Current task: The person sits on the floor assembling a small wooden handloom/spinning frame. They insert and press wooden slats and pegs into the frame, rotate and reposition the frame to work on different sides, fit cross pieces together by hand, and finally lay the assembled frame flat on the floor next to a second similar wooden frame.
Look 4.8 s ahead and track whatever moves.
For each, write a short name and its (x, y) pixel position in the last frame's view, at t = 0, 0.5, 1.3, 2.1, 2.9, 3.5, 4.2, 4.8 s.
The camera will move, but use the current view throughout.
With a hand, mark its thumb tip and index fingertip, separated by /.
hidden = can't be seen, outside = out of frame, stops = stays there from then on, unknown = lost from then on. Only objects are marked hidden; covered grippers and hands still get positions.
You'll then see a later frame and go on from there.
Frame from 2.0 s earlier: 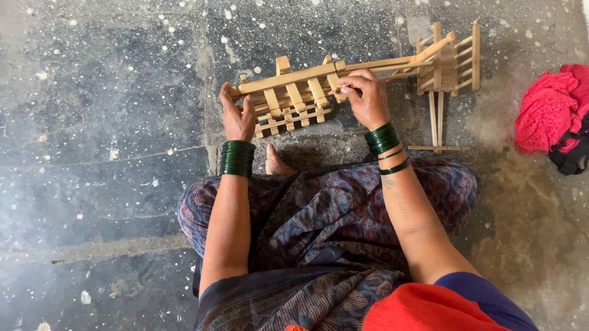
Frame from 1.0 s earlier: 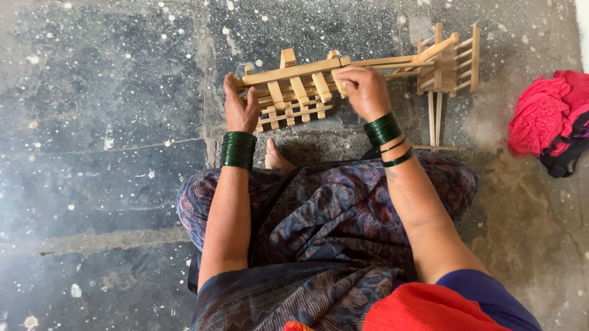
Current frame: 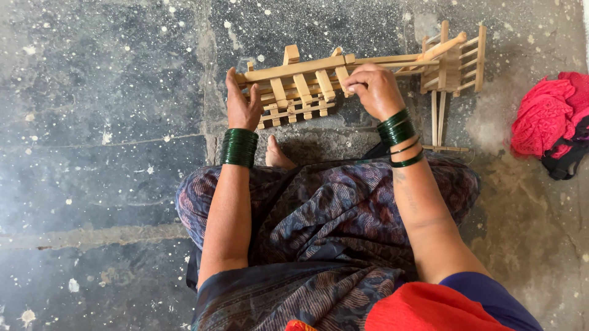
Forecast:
left hand: (254, 86)/(231, 66) (255, 85)/(231, 66) (256, 84)/(232, 65) (259, 84)/(232, 65) (264, 84)/(236, 66) (262, 81)/(235, 63) (251, 86)/(241, 64) (252, 86)/(242, 62)
right hand: (350, 84)/(346, 84) (351, 77)/(348, 82) (341, 63)/(336, 70) (332, 80)/(328, 86) (311, 84)/(307, 90) (296, 83)/(292, 86) (288, 84)/(285, 90) (288, 81)/(284, 86)

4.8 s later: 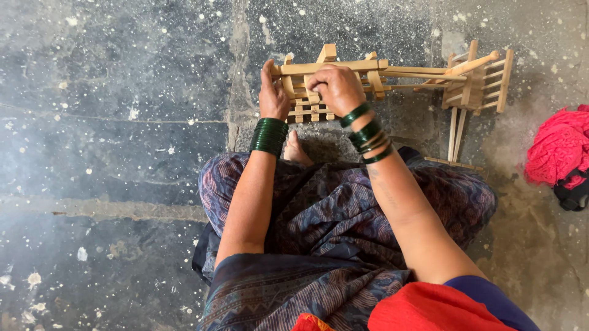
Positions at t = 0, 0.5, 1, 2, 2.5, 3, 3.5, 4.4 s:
left hand: (276, 83)/(270, 58) (277, 80)/(270, 55) (277, 81)/(270, 54) (279, 78)/(272, 53) (274, 80)/(269, 55) (277, 71)/(272, 60) (273, 72)/(269, 67) (268, 70)/(264, 68)
right hand: (313, 81)/(308, 86) (284, 77)/(283, 78) (287, 79)/(284, 86) (279, 61)/(276, 69) (314, 60)/(311, 66) (305, 62)/(304, 66) (294, 70)/(290, 73) (344, 63)/(341, 68)

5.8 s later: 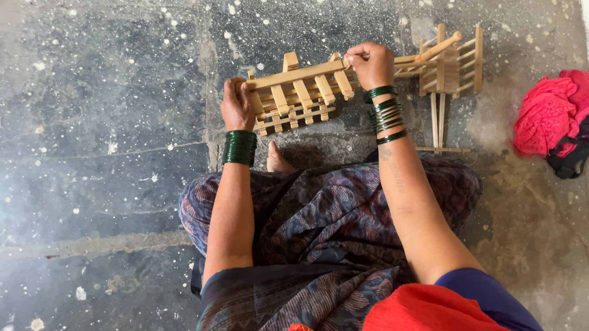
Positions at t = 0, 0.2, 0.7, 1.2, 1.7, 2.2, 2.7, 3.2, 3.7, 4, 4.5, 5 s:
left hand: (244, 82)/(243, 81) (244, 81)/(242, 79) (254, 89)/(223, 71) (253, 88)/(223, 70) (253, 89)/(224, 70) (252, 89)/(223, 71) (252, 89)/(222, 70) (254, 86)/(222, 67) (255, 88)/(224, 69) (256, 85)/(224, 67) (256, 82)/(224, 62) (251, 81)/(241, 62)
right hand: (351, 54)/(349, 56) (349, 64)/(346, 65) (347, 74)/(343, 79) (354, 85)/(346, 90) (357, 85)/(350, 91) (344, 100)/(339, 101) (356, 102)/(353, 100) (343, 108)/(341, 108) (322, 119)/(319, 106) (319, 133)/(313, 109) (307, 136)/(302, 111) (295, 137)/(286, 113)

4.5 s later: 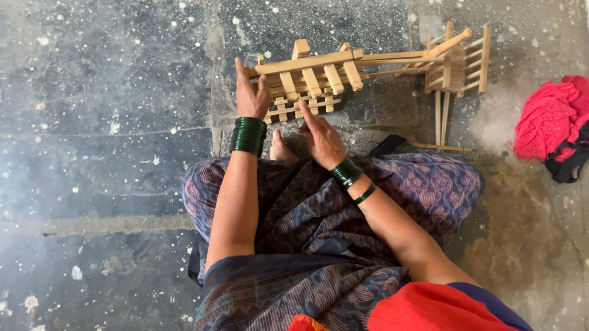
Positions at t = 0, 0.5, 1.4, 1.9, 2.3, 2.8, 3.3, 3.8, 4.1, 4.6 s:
large slatted wooden cart frame with long shafts: (322, 79) (322, 78) (320, 79) (318, 74) (316, 72) (314, 67) (306, 64) (317, 66) (316, 67) (306, 67)
left hand: (262, 71)/(231, 49) (257, 70)/(247, 50) (279, 67)/(244, 39) (294, 92)/(279, 66) (290, 85)/(276, 63) (294, 71)/(276, 56) (292, 61)/(271, 47) (300, 66)/(281, 54) (300, 68)/(281, 57) (288, 64)/(272, 60)
right hand: (310, 129)/(306, 102) (298, 129)/(291, 103) (349, 102)/(346, 101) (343, 94)/(339, 88) (299, 107)/(289, 95) (328, 113)/(327, 114) (299, 166)/(292, 162) (347, 104)/(340, 105) (332, 76)/(325, 76) (298, 85)/(297, 84)

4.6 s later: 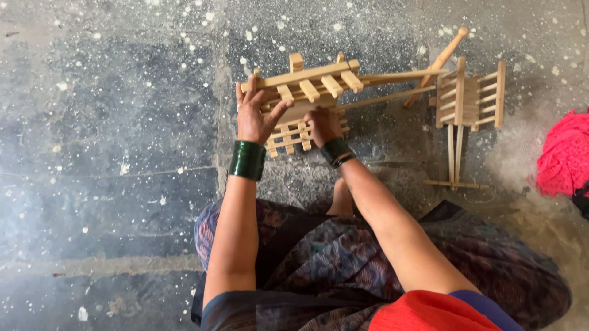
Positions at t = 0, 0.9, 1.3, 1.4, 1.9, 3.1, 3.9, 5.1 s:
right hand: (306, 117)/(304, 115) (327, 126)/(323, 129) (327, 120)/(328, 120) (327, 120)/(326, 120) (320, 122)/(313, 119) (324, 126)/(315, 122) (327, 119)/(326, 118) (312, 128)/(310, 133)

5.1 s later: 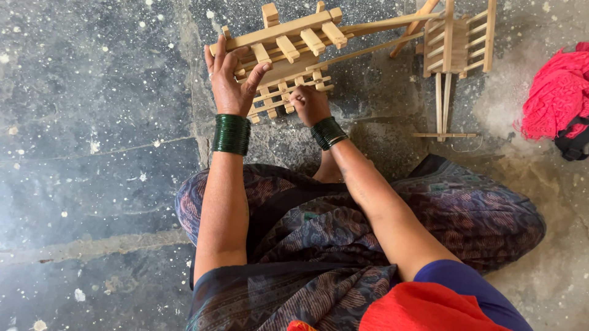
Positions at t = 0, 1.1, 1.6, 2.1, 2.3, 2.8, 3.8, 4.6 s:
right hand: (294, 88)/(293, 94) (355, 79)/(355, 77) (274, 99)/(275, 106) (342, 77)/(340, 79) (315, 81)/(313, 86) (330, 68)/(326, 68) (287, 77)/(288, 86) (286, 87)/(285, 94)

